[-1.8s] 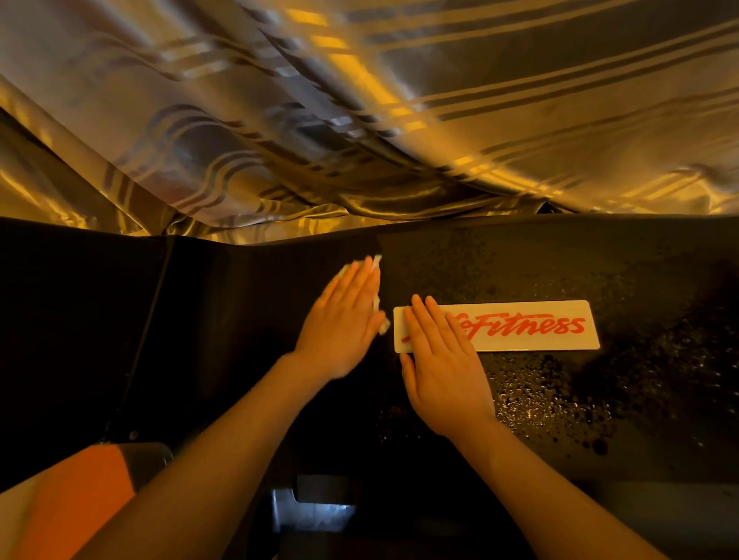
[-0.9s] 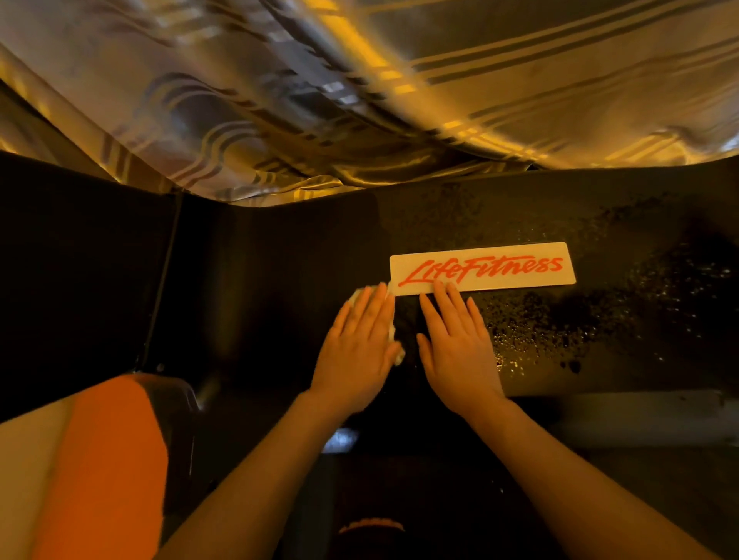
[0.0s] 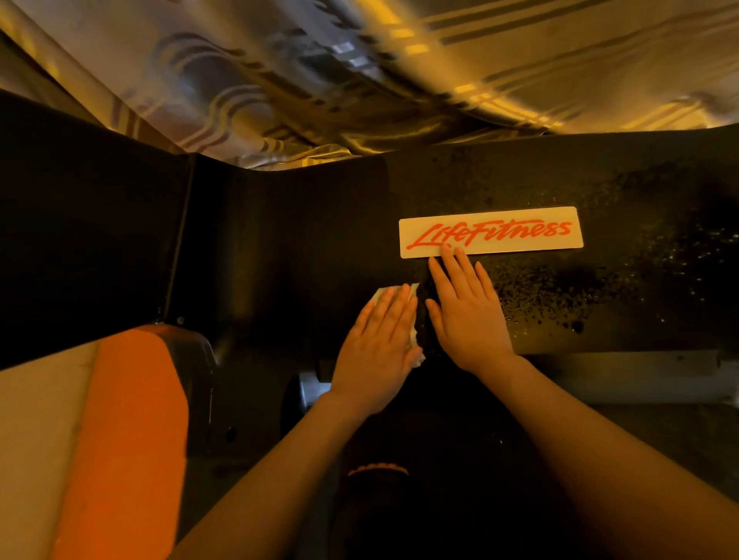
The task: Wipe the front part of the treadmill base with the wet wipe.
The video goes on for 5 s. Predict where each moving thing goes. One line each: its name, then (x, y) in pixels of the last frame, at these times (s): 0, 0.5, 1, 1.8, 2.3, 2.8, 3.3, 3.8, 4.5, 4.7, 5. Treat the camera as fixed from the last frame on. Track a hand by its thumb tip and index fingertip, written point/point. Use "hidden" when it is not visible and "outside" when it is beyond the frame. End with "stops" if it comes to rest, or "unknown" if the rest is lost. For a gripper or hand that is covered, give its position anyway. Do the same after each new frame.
white wet wipe: (401, 316) (385, 347) (385, 349) (396, 206) (405, 184) (389, 183) (412, 178) (410, 184) (410, 163) (390, 165) (443, 167)
left hand: (416, 343)/(405, 298) (396, 385)/(396, 332) (397, 386)/(393, 332) (415, 224)/(403, 179) (395, 176)/(394, 145) (350, 188)/(352, 163) (351, 187)/(351, 162) (358, 189)/(352, 162) stops
right hand: (428, 295)/(437, 261) (435, 312)/(443, 276) (435, 311)/(443, 277) (437, 258)/(443, 229) (433, 236)/(437, 218) (376, 204)/(372, 166) (398, 195)/(397, 160) (394, 199)/(400, 161) (392, 184)/(395, 146) (377, 187)/(377, 150) (426, 191)/(435, 148)

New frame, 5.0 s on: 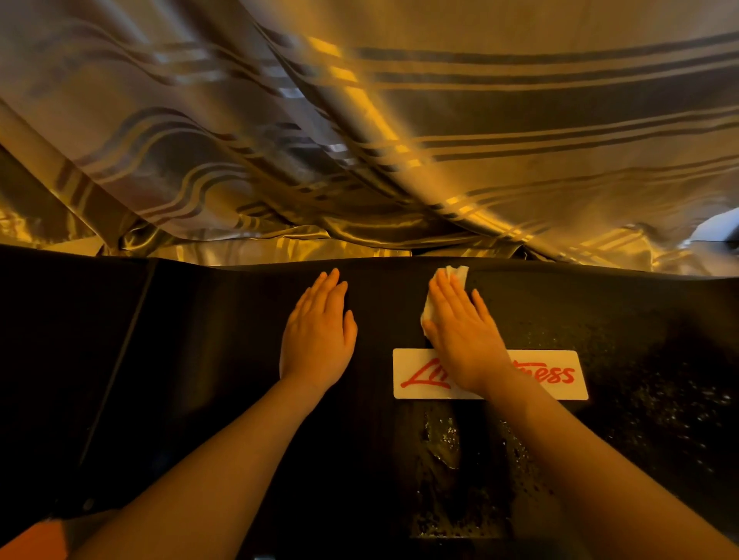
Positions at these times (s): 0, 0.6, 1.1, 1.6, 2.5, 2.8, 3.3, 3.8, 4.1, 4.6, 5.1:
white wet wipe: (442, 293) (450, 301) (460, 309) (474, 320) (480, 284) (487, 308) (491, 291) (504, 307) (505, 295) (514, 281) (525, 286)
left hand: (348, 307)/(342, 275) (357, 303)/(344, 270) (390, 309)/(371, 272) (390, 309)/(371, 273) stops
right hand: (423, 316)/(435, 272) (430, 321)/(441, 279) (434, 325)/(454, 286) (449, 333)/(475, 297) (465, 296)/(485, 262) (477, 323)/(486, 282) (468, 297)/(485, 268) (487, 317)/(503, 281) (487, 304)/(504, 271) (497, 291)/(512, 259) (509, 300)/(523, 265)

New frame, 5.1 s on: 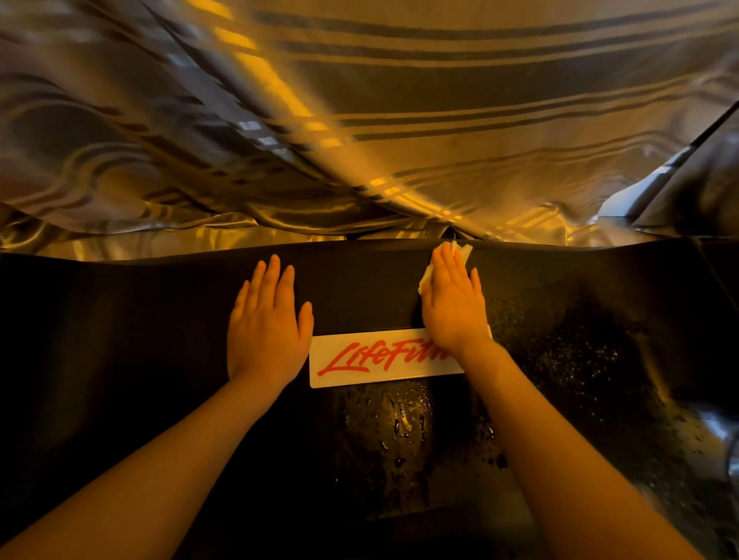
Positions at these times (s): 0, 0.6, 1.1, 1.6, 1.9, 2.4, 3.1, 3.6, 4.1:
white wet wipe: (442, 264) (456, 269) (474, 287) (482, 299) (477, 267) (451, 317) (360, 348) (397, 348) (372, 353)
left hand: (304, 299)/(284, 265) (304, 300)/(283, 266) (304, 300)/(283, 266) (304, 301)/(284, 267) (305, 301)/(285, 267) (288, 316)/(277, 276) (264, 349)/(255, 308) stops
right hand: (428, 279)/(440, 244) (441, 282)/(456, 248) (459, 301)/(471, 263) (470, 313)/(483, 277) (464, 279)/(467, 257) (444, 344)/(439, 305) (314, 399)/(342, 339) (339, 388)/(383, 336) (309, 403)/(358, 341)

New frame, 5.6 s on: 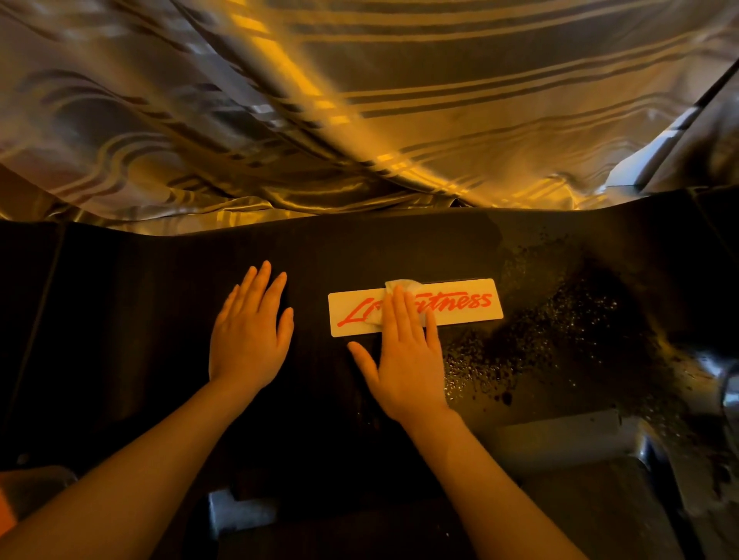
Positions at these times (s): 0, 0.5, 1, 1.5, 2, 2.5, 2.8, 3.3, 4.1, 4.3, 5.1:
white wet wipe: (398, 300) (418, 305) (414, 311) (446, 309) (461, 298) (404, 325) (385, 332) (355, 358) (368, 402) (372, 406) (394, 359)
left hand: (288, 307)/(278, 272) (288, 307)/(278, 272) (288, 307)/(278, 272) (287, 308)/(277, 273) (287, 309)/(277, 274) (287, 306)/(278, 272) (288, 305)/(278, 270) (287, 305)/(277, 270) (294, 348)/(283, 308) (294, 348)/(283, 308) (318, 351)/(304, 311)
right hand: (350, 339)/(390, 288) (364, 340)/(409, 292) (365, 349)/(409, 304) (399, 344)/(442, 300) (408, 328)/(452, 285) (360, 364)/(398, 312) (360, 368)/(378, 319) (322, 402)/(350, 354) (358, 445)/(358, 404) (364, 458)/(362, 410) (383, 391)/(391, 342)

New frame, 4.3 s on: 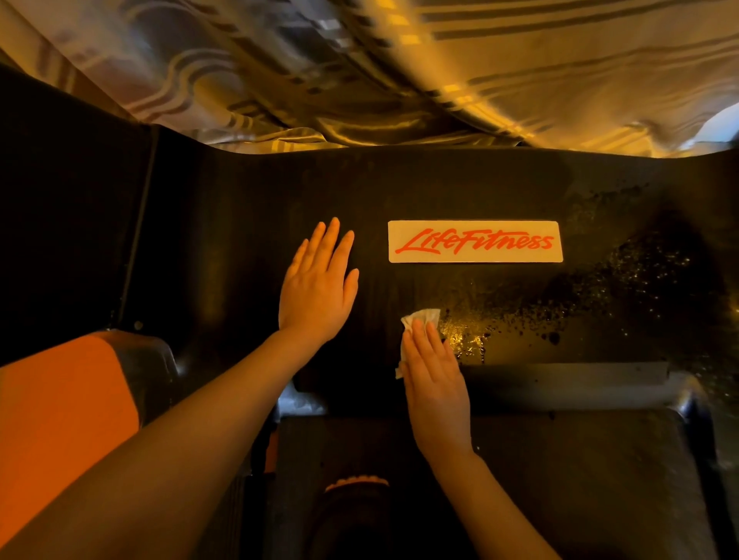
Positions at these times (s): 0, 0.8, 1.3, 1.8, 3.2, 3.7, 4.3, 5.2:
white wet wipe: (419, 331) (447, 290) (455, 333) (470, 332) (511, 291) (528, 317) (549, 332) (512, 308)
left hand: (353, 269)/(343, 232) (375, 275)/(363, 236) (377, 277)/(364, 240) (378, 283)/(370, 247) (398, 300)/(386, 267) (398, 300)/(386, 267) (398, 301)/(386, 267) (515, 304)/(512, 254)
right hand: (407, 376)/(411, 333) (432, 319)/(446, 273) (438, 376)/(450, 326) (454, 363)/(468, 324) (493, 313)/(509, 282) (507, 338)/(524, 309) (525, 350)/(547, 319) (542, 320)/(551, 294)

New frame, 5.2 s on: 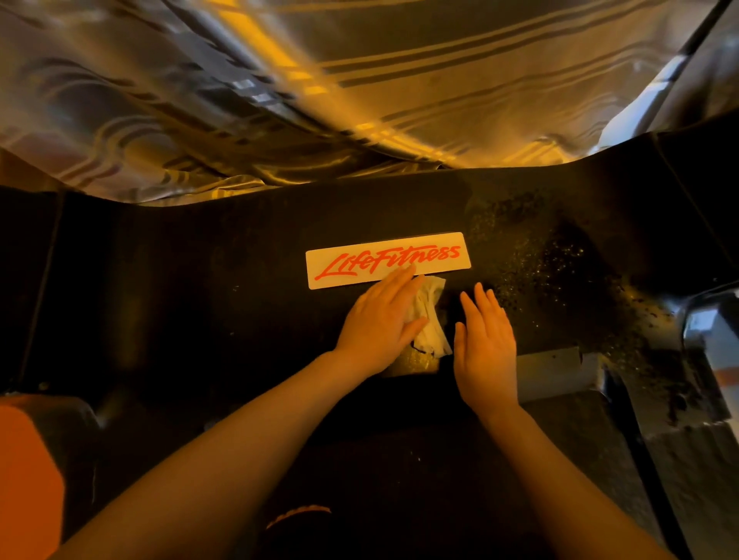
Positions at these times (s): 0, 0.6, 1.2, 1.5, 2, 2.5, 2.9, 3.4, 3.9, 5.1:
white wet wipe: (427, 316) (350, 333) (279, 309) (272, 304) (383, 359) (368, 393) (378, 395) (417, 384) (465, 370) (480, 253)
left hand: (428, 312)/(421, 267) (338, 359)/(351, 312) (293, 335)/(279, 292) (290, 329)/(270, 287) (391, 391)/(390, 345) (366, 411)/(381, 370) (378, 416)/(389, 372) (413, 412)/(426, 364) (460, 402)/(471, 350) (490, 273)/(487, 229)
right hand: (459, 324)/(465, 298) (411, 330)/(418, 299) (376, 334)/(387, 298) (400, 338)/(410, 301) (438, 359)/(442, 322) (455, 372)/(461, 329) (469, 367)/(479, 327) (485, 367)/(497, 328) (499, 364)/(512, 328) (508, 290)/(520, 259)

